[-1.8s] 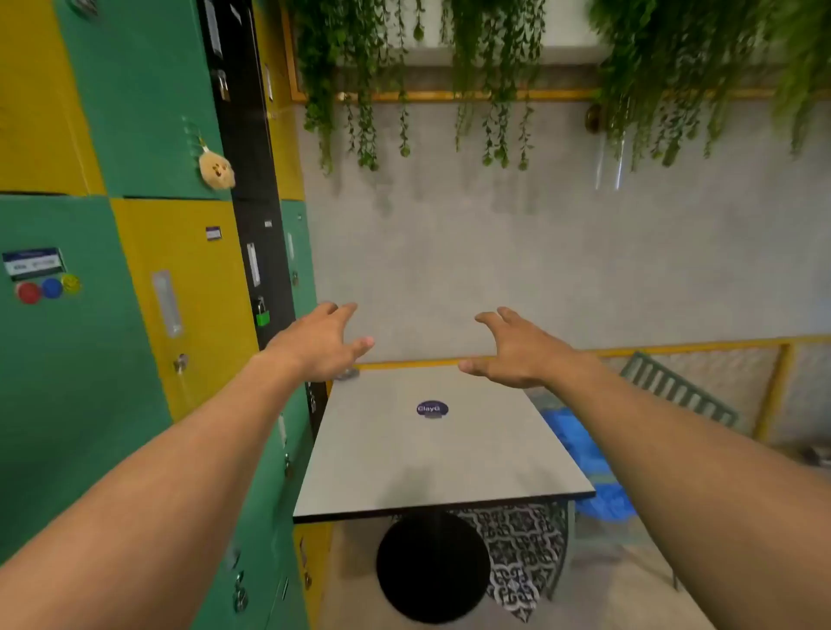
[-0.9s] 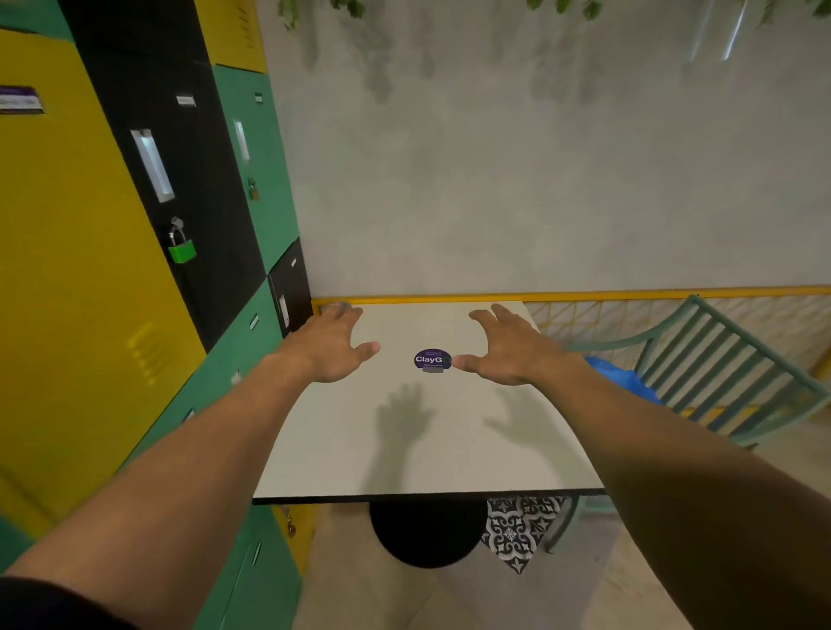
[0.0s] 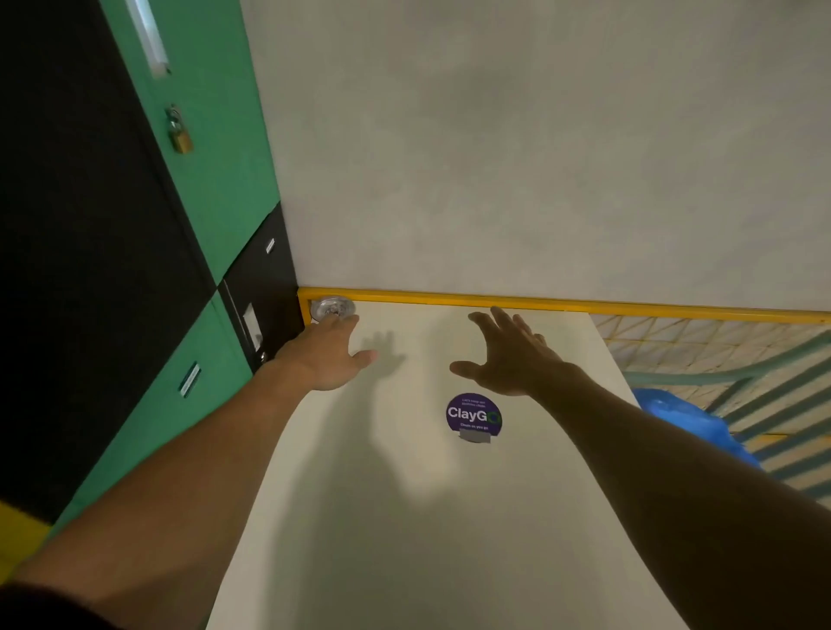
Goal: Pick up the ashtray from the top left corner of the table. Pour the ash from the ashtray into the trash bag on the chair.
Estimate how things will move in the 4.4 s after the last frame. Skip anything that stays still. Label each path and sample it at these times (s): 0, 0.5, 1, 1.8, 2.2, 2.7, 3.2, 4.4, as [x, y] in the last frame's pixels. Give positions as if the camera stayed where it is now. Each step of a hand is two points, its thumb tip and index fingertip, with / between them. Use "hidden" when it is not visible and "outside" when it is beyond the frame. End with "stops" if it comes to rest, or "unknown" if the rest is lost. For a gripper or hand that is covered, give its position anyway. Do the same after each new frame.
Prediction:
round metal ashtray: [332, 309] [332, 309] [332, 309] [334, 312] [335, 313] [338, 314] [351, 306] [476, 307]
left hand: [374, 350]/[354, 311] [364, 328]/[347, 306] [349, 340]/[330, 322] [320, 308]/[314, 311] [315, 308]/[319, 306] [320, 310]/[318, 304] [332, 304]/[333, 295] [446, 290]/[447, 290]
right hand: [450, 364]/[472, 312] [408, 335]/[421, 300] [383, 322]/[392, 296] [358, 345]/[370, 312] [354, 343]/[367, 308] [355, 344]/[367, 309] [377, 317]/[379, 312] [506, 317]/[500, 314]

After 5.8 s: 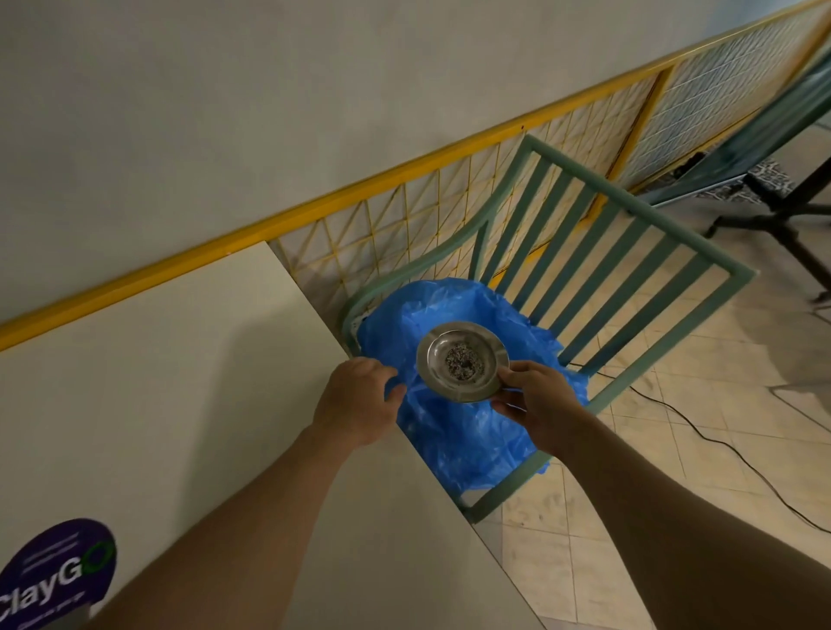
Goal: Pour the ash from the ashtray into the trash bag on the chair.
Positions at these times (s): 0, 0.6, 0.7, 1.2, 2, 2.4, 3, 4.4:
round metal ashtray: [462, 361] [476, 342] [479, 338] [489, 340] [478, 331] [475, 331] [475, 324] [492, 335]
left hand: [402, 385]/[392, 375] [407, 388]/[383, 405] stops
right hand: [501, 373]/[494, 373] [506, 356]/[502, 353] [509, 351]/[507, 349] [514, 345]/[509, 348] [498, 340]/[499, 347] [496, 337]/[499, 345] [495, 334]/[497, 342] [516, 349]/[513, 348]

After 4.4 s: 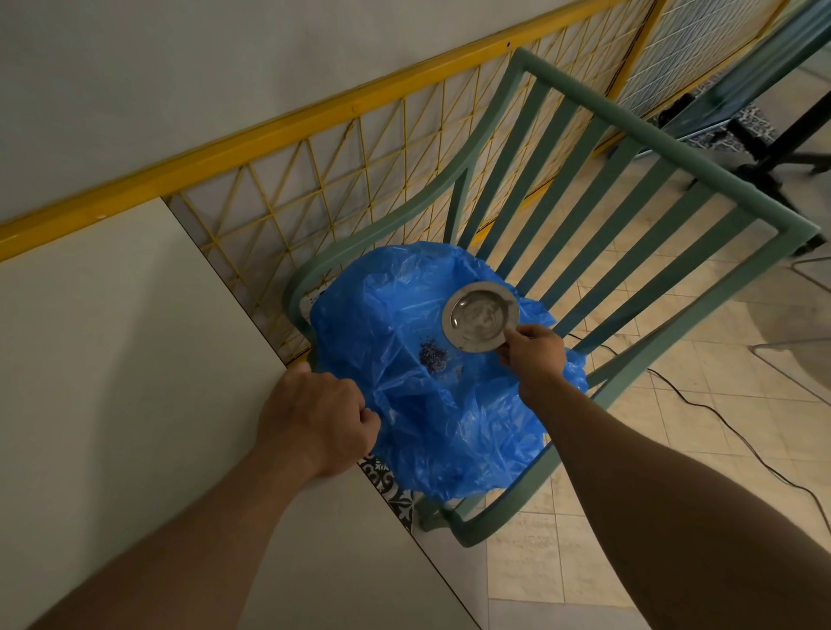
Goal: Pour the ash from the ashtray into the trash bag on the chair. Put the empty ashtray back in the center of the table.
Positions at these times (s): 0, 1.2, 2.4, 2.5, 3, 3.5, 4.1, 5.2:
round metal ashtray: [479, 317] [435, 350] outside outside outside outside outside outside
left hand: [371, 401]/[338, 430] [300, 408]/[284, 383] outside outside outside outside outside outside
right hand: [510, 334]/[507, 334] [480, 374]/[476, 375] outside outside outside outside outside outside

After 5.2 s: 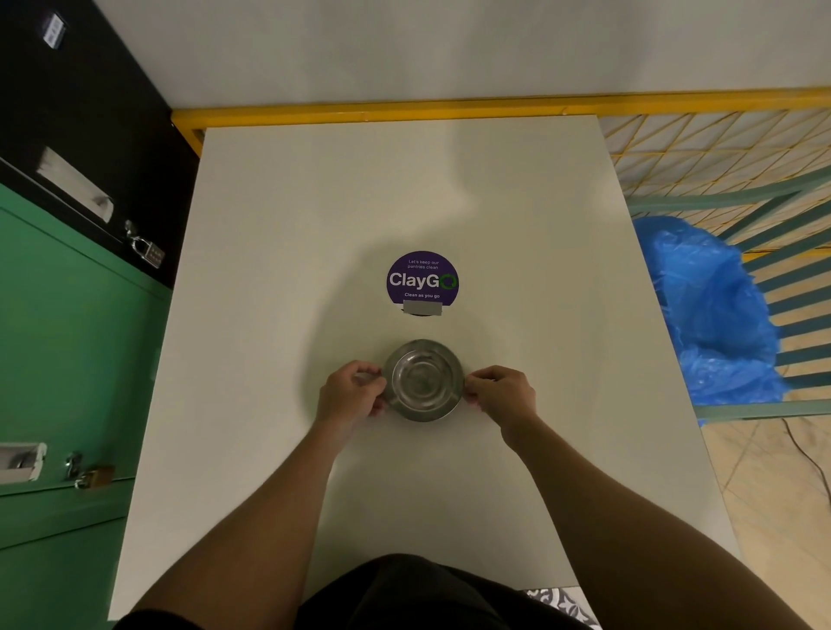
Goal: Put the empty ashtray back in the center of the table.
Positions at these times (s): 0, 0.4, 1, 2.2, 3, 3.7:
round metal ashtray: [423, 379] [423, 380] [422, 331] [422, 280] stops
left hand: [380, 382]/[380, 375] [388, 400]/[384, 384] [389, 349]/[384, 332] [380, 291]/[379, 265] [385, 293]/[386, 269] [377, 288]/[381, 271]
right hand: [468, 384]/[466, 384] [456, 392]/[458, 389] [453, 341]/[457, 339] [459, 277]/[458, 274] stops

